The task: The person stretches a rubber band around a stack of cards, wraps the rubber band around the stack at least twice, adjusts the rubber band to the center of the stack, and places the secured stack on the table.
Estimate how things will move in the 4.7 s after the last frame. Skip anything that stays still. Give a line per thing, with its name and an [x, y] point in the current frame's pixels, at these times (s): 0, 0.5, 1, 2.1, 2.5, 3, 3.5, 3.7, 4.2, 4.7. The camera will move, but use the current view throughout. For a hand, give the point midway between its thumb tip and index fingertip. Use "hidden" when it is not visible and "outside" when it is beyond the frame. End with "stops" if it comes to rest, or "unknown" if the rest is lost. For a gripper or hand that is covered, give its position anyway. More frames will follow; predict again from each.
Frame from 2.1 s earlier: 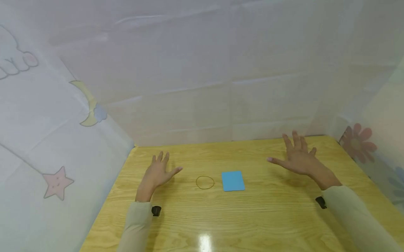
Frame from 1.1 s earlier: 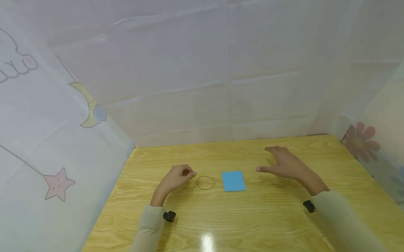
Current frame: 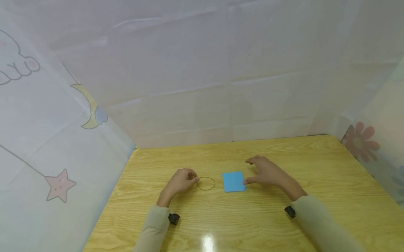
right hand: [249, 172] [242, 178] [240, 181] [242, 182] [242, 183] [243, 184] [242, 182] [242, 180] [243, 175] [245, 172]

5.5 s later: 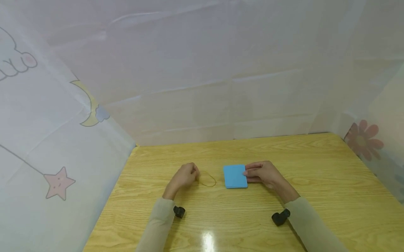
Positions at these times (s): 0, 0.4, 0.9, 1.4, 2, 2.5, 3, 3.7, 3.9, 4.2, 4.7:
yellow rubber band: [206, 179] [209, 177] [210, 172] [214, 168] [218, 169] [221, 167] [221, 168] [226, 165] [228, 165] [231, 165] [238, 167]
stack of blue cards: [235, 176] [235, 177] [234, 176] [232, 178] [230, 177] [230, 173] [230, 171] [233, 167] [233, 166] stops
left hand: [202, 175] [210, 170] [214, 166] [218, 163] [222, 166] [223, 170] [225, 173] [230, 179] [232, 181] [235, 182] [247, 185]

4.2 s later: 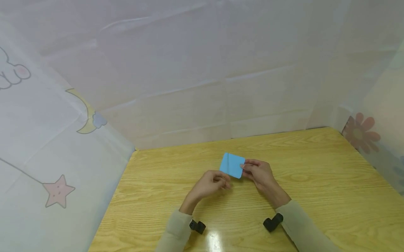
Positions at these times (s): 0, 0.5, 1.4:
left hand: [233, 182] [245, 184] [234, 179]

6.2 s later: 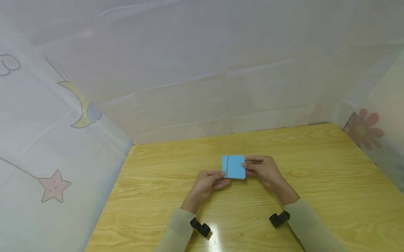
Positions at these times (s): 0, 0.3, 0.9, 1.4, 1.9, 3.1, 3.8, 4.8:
left hand: [230, 174] [229, 173] [232, 171] [233, 170] [236, 171] [240, 171] [237, 173] [241, 174]

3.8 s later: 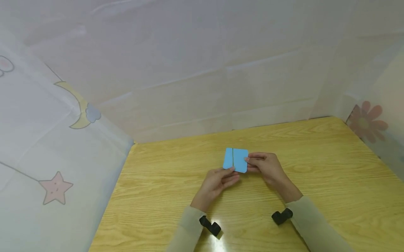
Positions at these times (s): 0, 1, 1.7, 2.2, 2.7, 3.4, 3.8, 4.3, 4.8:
yellow rubber band: [233, 159] [233, 160] [233, 162] [233, 164] [234, 164] [237, 166] [235, 168] [234, 173] [234, 174]
stack of blue cards: [235, 160] [235, 161] [236, 162] [235, 164] [236, 164] [239, 165] [237, 168] [235, 172] [234, 173]
left hand: [239, 170] [243, 171] [230, 159] [234, 159] [237, 155] [238, 156] [238, 159] [236, 164] [238, 164]
right hand: [252, 158] [251, 159] [251, 159] [249, 161] [250, 160] [252, 162] [251, 165] [249, 168] [247, 168]

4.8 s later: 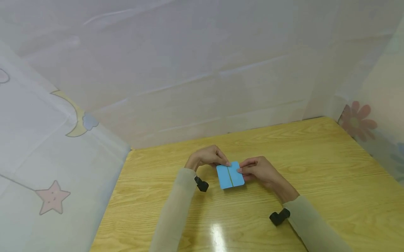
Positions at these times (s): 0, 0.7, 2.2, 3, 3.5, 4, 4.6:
left hand: [234, 166] [234, 165] [233, 164] [225, 168] [225, 173] [227, 173] [226, 169]

